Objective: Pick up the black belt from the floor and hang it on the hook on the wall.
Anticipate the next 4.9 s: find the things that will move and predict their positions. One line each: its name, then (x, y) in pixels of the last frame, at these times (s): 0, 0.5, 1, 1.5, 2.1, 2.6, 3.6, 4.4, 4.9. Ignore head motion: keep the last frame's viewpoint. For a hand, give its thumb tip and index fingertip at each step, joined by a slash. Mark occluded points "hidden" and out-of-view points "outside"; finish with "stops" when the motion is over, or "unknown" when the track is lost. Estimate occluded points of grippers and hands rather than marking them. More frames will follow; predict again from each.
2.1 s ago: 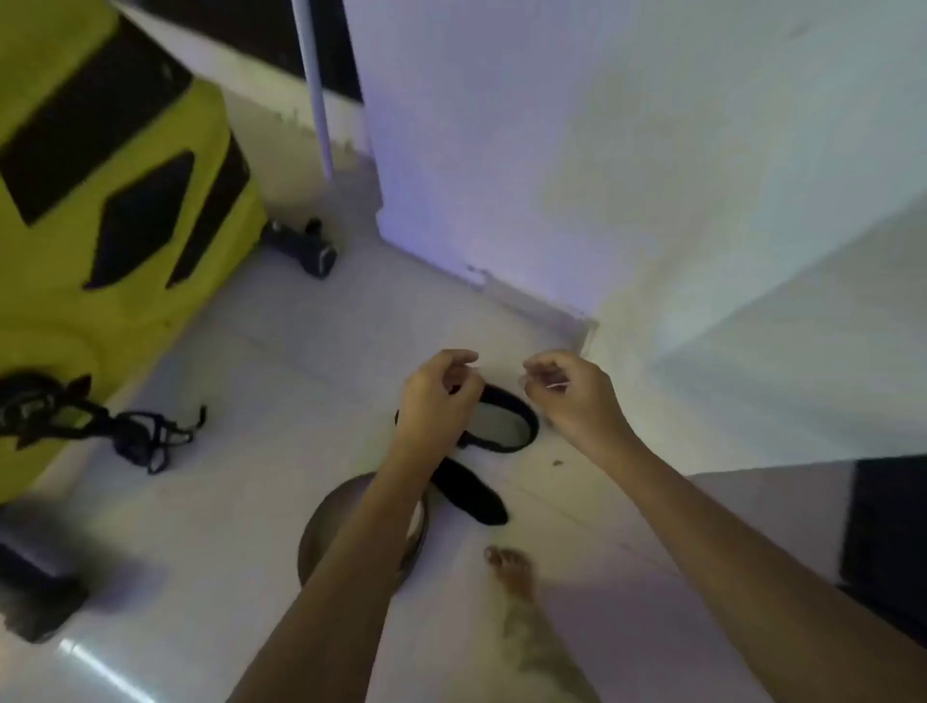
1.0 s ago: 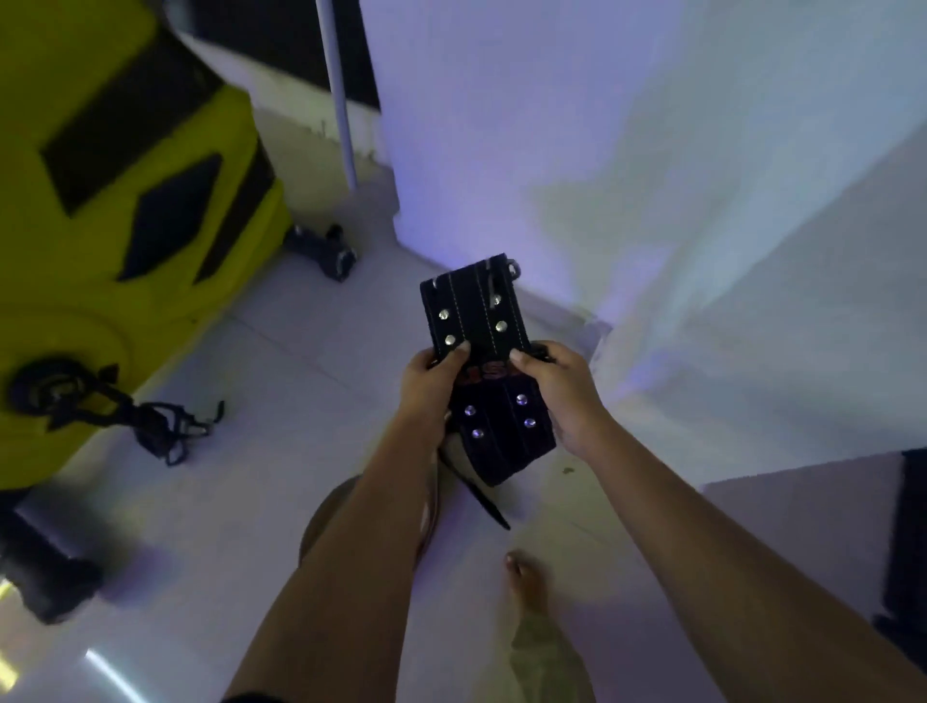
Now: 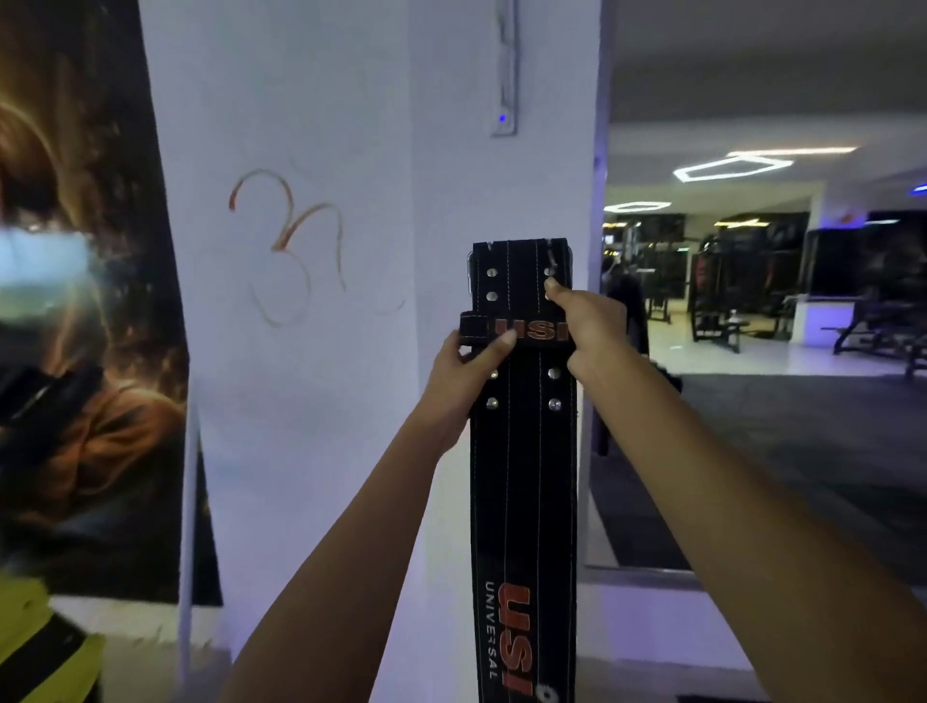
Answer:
black USI weightlifting belt: (523, 558) (531, 497) (550, 485) (548, 495) (560, 489) (567, 514) (555, 471) (537, 523) (492, 548)
left hand: (507, 331)/(504, 327) (542, 286)/(549, 288) (550, 364)/(555, 366) (556, 432)/(562, 422) (560, 512)/(574, 496) (563, 239)/(576, 249) (541, 182)/(559, 197) (516, 215)/(538, 219) (473, 240)/(487, 232)
right hand: (537, 281)/(540, 303) (572, 251)/(576, 255) (581, 212)/(589, 212) (591, 215)/(607, 217) (604, 215)/(617, 217) (608, 243)/(621, 237) (568, 462)/(564, 436) (571, 205)/(583, 198) (563, 168)/(529, 202)

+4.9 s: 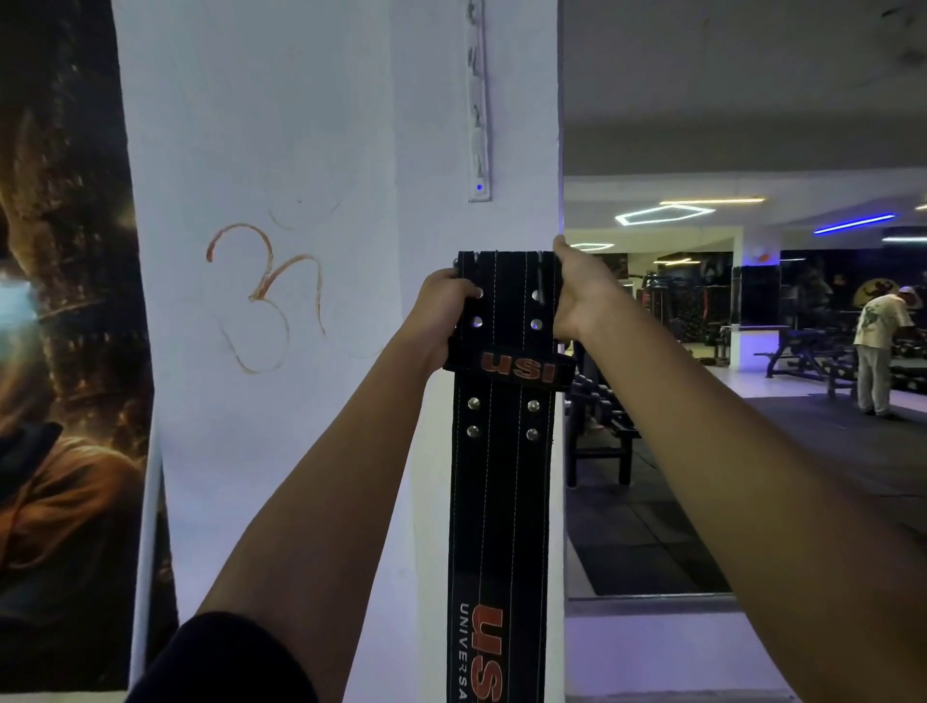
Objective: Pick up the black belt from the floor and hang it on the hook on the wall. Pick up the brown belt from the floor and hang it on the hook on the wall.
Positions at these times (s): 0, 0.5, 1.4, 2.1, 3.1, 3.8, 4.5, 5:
black USI weightlifting belt: (498, 580) (480, 411) (496, 319) (467, 390) stops
left hand: (474, 295)/(489, 289) (462, 233)/(467, 242) (452, 188)/(463, 191) (454, 281)/(441, 281) outside outside outside outside
right hand: (549, 235)/(520, 261) (539, 236)/(533, 241) (514, 183)/(511, 197) (514, 286)/(514, 289) outside outside outside outside

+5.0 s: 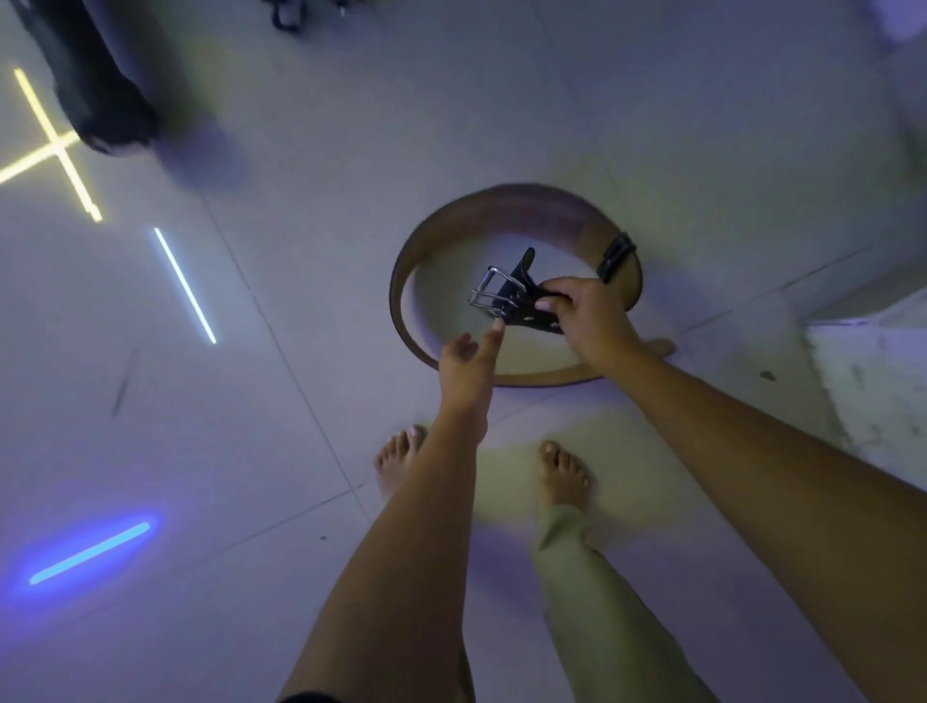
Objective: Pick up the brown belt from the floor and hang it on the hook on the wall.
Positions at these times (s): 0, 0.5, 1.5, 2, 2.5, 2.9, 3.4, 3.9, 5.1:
brown and black Rishi Fitness belt: (471, 213) (638, 350) hidden hidden hidden hidden hidden hidden hidden

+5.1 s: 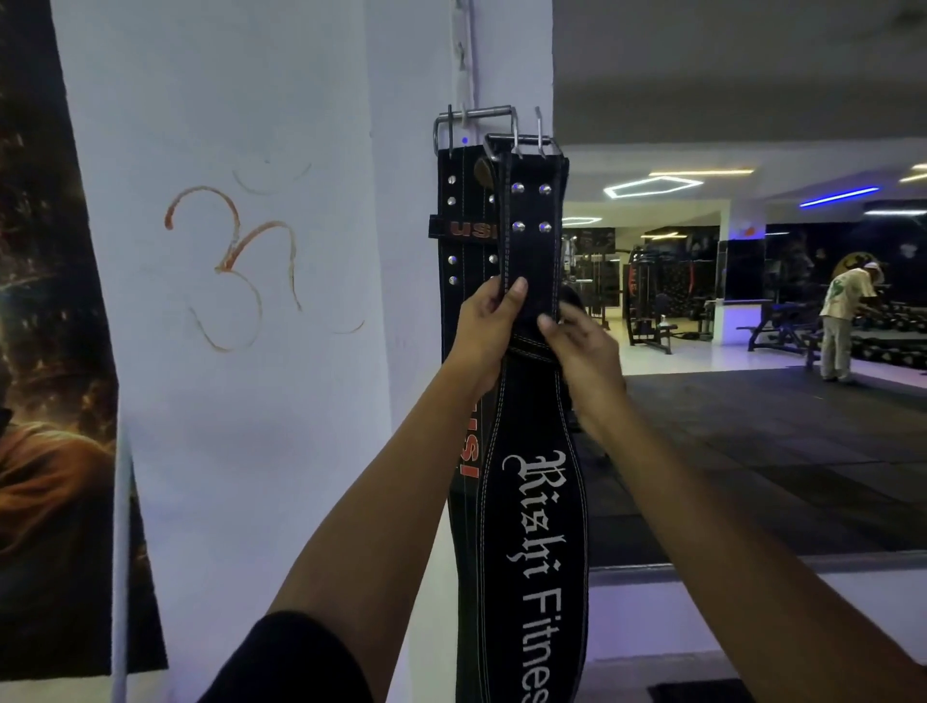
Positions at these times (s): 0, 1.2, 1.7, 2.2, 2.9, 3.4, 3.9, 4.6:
brown and black Rishi Fitness belt: (536, 544) (529, 502) (536, 504) (511, 523) (458, 560) (476, 473) (481, 344) (473, 325)
left hand: (523, 286)/(537, 280) (508, 222)/(517, 219) (505, 219)/(514, 221) (499, 257)/(511, 249) (423, 205)/(427, 198) (423, 162)/(446, 169) (440, 61)/(457, 74) (436, 67)/(449, 88)
right hand: (541, 317)/(550, 298) (521, 419)/(530, 408) (505, 284)/(523, 270) (496, 209)/(498, 219) (467, 189)/(476, 187) (470, 149)/(472, 164) (486, 52)/(492, 78) (472, 59)/(486, 79)

